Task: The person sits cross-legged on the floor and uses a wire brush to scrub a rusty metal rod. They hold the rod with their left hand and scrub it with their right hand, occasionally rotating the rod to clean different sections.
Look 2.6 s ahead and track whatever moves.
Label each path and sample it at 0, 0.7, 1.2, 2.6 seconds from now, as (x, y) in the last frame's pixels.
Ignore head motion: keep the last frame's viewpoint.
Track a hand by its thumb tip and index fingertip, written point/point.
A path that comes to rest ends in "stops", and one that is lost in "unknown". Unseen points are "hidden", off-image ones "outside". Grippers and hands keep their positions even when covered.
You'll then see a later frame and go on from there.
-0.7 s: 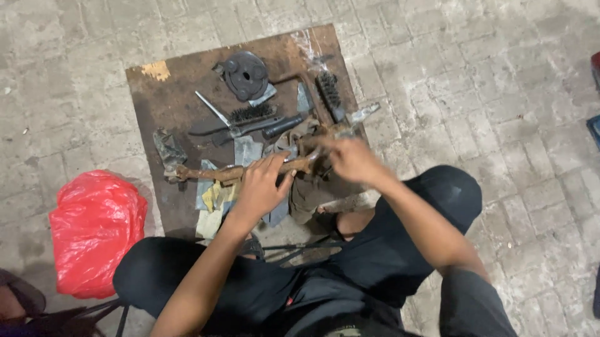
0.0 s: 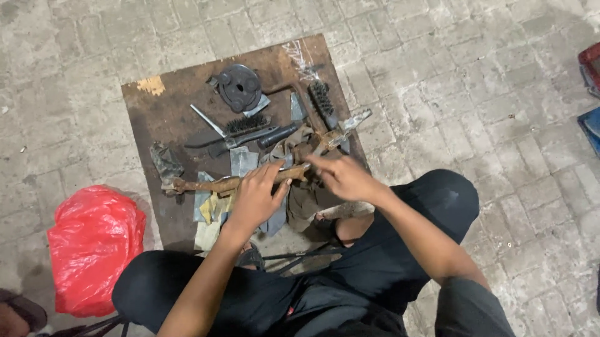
right hand: (325, 173)/(305, 154) (338, 160)/(319, 142) (337, 156)/(319, 143) (320, 167)/(311, 162)

